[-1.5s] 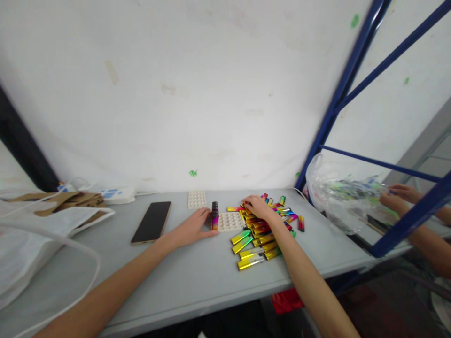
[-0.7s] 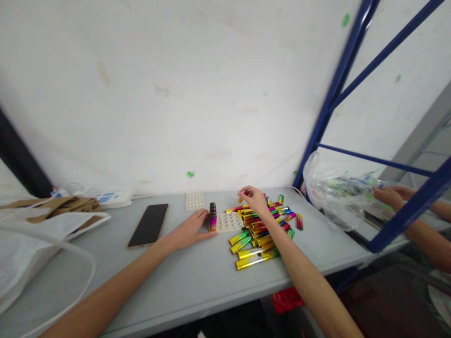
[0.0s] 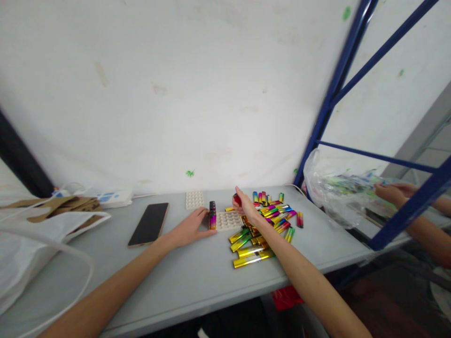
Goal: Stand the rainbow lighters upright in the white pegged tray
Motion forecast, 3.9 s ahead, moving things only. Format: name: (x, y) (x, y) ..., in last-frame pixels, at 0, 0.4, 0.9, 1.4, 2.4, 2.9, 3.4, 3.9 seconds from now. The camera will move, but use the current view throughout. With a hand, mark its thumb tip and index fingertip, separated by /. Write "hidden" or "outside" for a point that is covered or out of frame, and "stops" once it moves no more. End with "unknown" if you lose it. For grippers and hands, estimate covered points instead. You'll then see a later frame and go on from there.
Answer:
red and gold lighter: (237, 201) (237, 202) (222, 207) (218, 209) stops
red and gold lighter: (230, 209) (230, 209) hidden hidden (236, 194) (240, 192) (236, 199) (223, 213)
right hand: (234, 188)/(238, 205) (235, 190)/(238, 207) (221, 203)/(223, 203) (217, 212)/(217, 209) (235, 193)/(236, 195) (233, 190)/(236, 199) (230, 196)/(235, 206) (219, 206)/(226, 214)

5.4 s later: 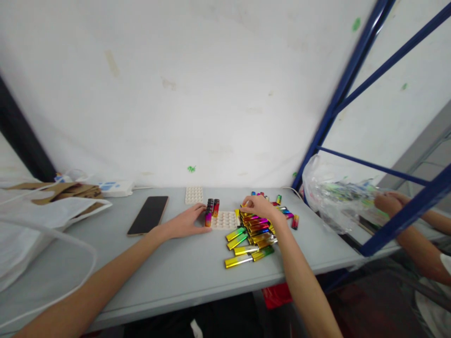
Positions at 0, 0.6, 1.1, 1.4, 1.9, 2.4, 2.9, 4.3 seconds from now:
silver and gold lighter: hidden hidden (242, 211) (241, 198) (234, 195) (233, 197) (235, 196) (216, 210)
right hand: (240, 207)/(241, 206) (235, 212)/(237, 212) (237, 223)/(237, 209) (236, 200)/(241, 194) (235, 195)/(239, 192) (228, 195)/(228, 198) (229, 194)/(235, 205) (235, 217)/(236, 219)

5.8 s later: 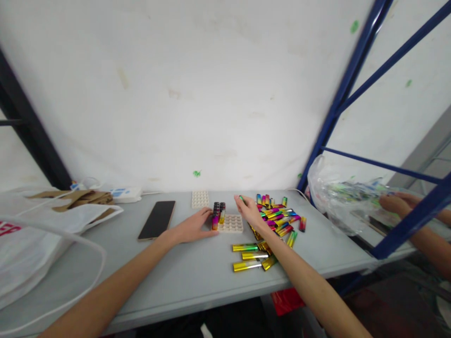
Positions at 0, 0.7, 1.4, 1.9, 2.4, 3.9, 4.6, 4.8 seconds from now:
green and gold lighter: (244, 202) (235, 210) (222, 214) (222, 218) (222, 218) (222, 218) hidden hidden
silver and gold lighter: (247, 266) (247, 266) (247, 266) (247, 266) (243, 260) (238, 209) (225, 220) (223, 221)
right hand: (234, 196)/(239, 207) (226, 207)/(231, 215) (219, 221)/(227, 222) (257, 239)/(258, 237) (256, 263)/(250, 255) (236, 197)/(239, 214) (222, 215)/(228, 217) (221, 221)/(227, 220)

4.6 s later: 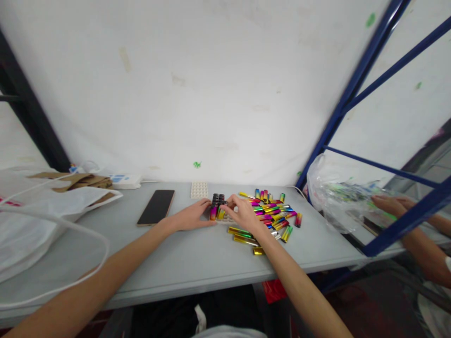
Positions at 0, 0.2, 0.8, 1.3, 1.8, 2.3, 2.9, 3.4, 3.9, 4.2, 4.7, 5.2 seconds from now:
blue and gold lighter: (257, 193) (257, 193) (257, 193) (257, 193) (257, 193) (256, 194) (251, 194) (256, 186) (250, 192) (242, 196) (229, 199) (227, 201)
right hand: (221, 206)/(227, 209) (219, 212)/(225, 212) (216, 212)/(223, 214) (216, 214)/(226, 215) (256, 187)/(255, 184) (252, 196)/(251, 191) (255, 195)/(250, 187) (255, 187)/(251, 184) (246, 182)/(250, 196) (239, 185)/(239, 200) (229, 197)/(230, 194) (227, 204)/(224, 200)

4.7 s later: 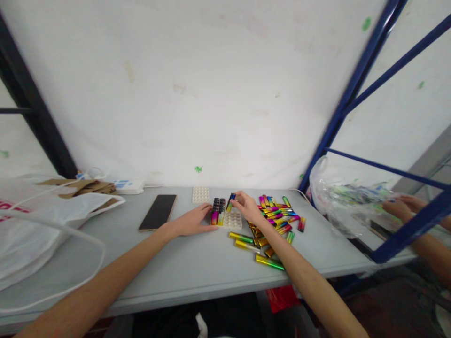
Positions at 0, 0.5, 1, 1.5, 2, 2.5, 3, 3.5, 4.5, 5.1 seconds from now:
silver and gold lighter: (245, 199) (245, 199) (245, 199) (247, 197) (254, 195) (247, 196) (237, 201) (230, 210) stops
right hand: (231, 201)/(231, 198) (228, 208)/(226, 204) (249, 198)/(245, 196) (250, 198)/(247, 199) (252, 185)/(252, 191) (240, 193)/(248, 204) (234, 198)/(236, 206) (229, 211)/(235, 217) (256, 206)/(256, 205) (250, 188)/(248, 194)

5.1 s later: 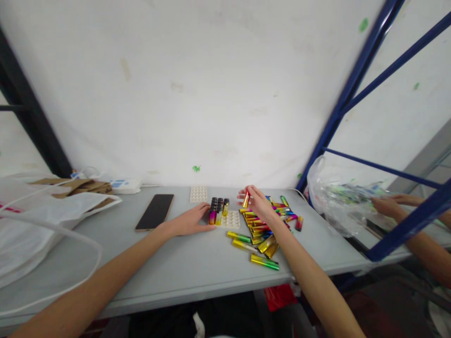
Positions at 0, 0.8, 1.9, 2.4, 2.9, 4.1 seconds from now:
red and gold lighter: (247, 199) (242, 202) (226, 207) stops
green and gold lighter: (239, 237) (239, 237) (239, 237) (239, 237) (240, 209) (247, 201)
right hand: (248, 187)/(246, 193) (234, 200)/(242, 208) (225, 215)/(232, 219) (240, 232)/(242, 229) (242, 209)/(242, 209) (241, 197)/(246, 207)

